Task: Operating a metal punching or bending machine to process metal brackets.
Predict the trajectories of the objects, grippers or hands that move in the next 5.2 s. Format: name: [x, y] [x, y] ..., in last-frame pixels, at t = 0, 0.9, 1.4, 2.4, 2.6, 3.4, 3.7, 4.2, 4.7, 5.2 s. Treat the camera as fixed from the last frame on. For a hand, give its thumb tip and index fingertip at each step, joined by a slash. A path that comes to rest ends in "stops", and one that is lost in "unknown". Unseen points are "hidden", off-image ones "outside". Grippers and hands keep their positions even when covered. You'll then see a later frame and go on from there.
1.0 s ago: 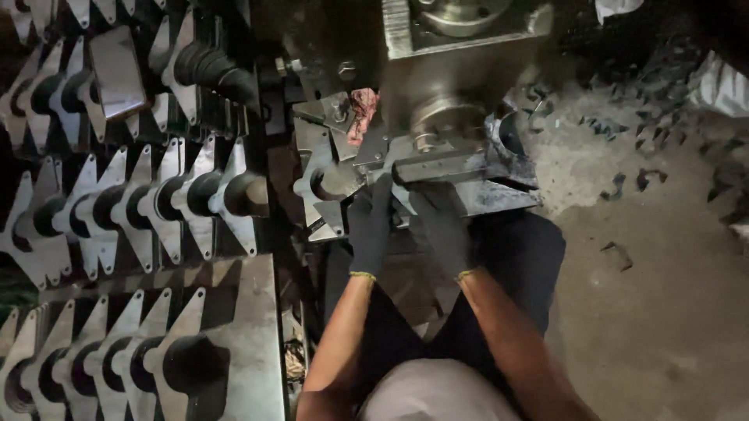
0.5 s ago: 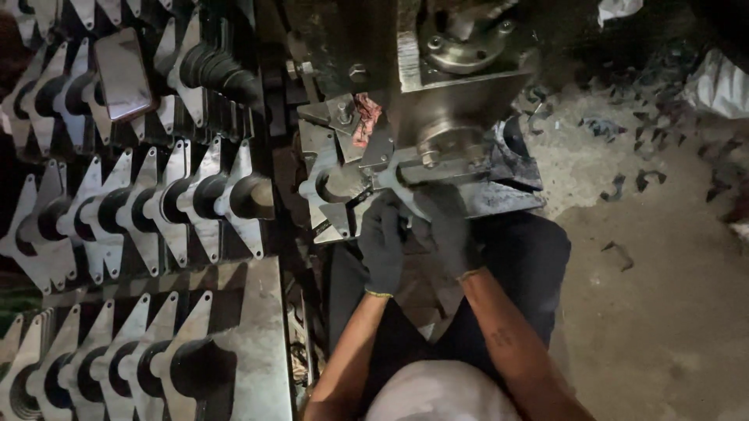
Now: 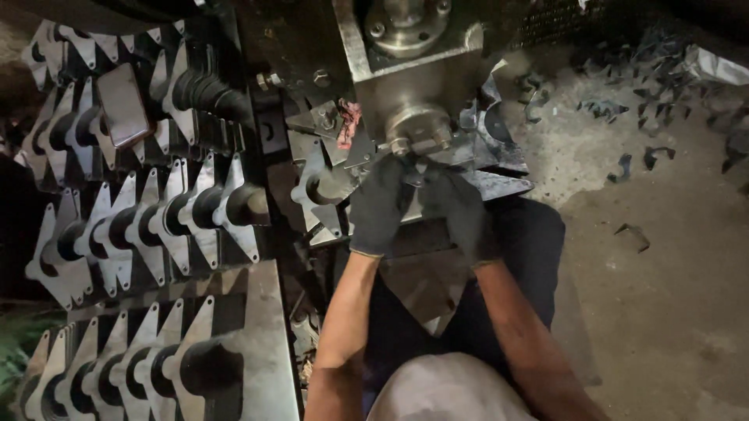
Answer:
flat metal bracket with curved notch: [413, 174] [412, 212] [420, 200] [410, 167] [411, 169] hidden hidden hidden hidden hidden
flat metal bracket with curved notch: [303, 194] [303, 194] [303, 194] [303, 194] [303, 194] [303, 194] [285, 189] [290, 193] [296, 198] [296, 198]
left hand: [407, 182]/[397, 152] [403, 209]/[403, 197] [403, 210]/[400, 200] [383, 191]/[379, 185] [383, 188]/[380, 184] [358, 193]/[347, 182] [290, 203]/[288, 206] [269, 214]/[262, 209] [290, 201]/[289, 209] [292, 196]/[277, 211]
right hand: [436, 183]/[422, 176] [406, 201]/[402, 193] [409, 183]/[420, 159] [435, 175]/[432, 158] [434, 170]/[432, 152] [316, 237]/[293, 221] [287, 289]/[261, 278] [378, 271]/[360, 258] [403, 265]/[402, 253] [399, 258]/[400, 255]

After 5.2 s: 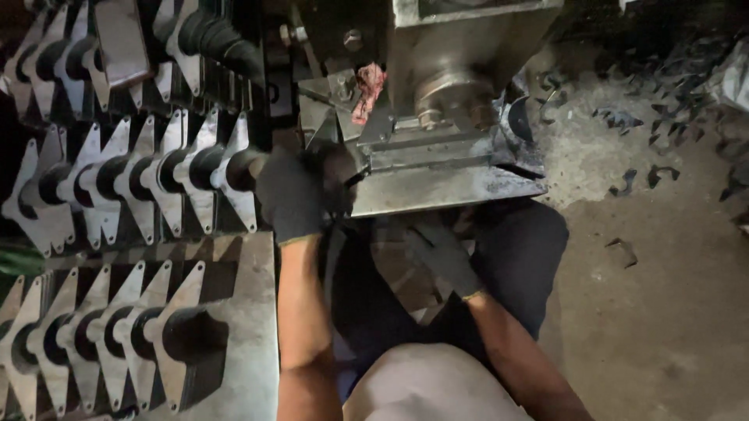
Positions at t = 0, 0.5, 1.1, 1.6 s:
flat metal bracket with curved notch: [316, 156] [392, 171] [386, 158] [425, 170]
left hand: [312, 153]/[295, 167] [396, 176]/[395, 193] [389, 197]/[388, 183] [407, 171]/[407, 140]
right hand: [408, 234]/[409, 231] [418, 212]/[408, 197] [409, 190]/[399, 189] [446, 173]/[442, 158]

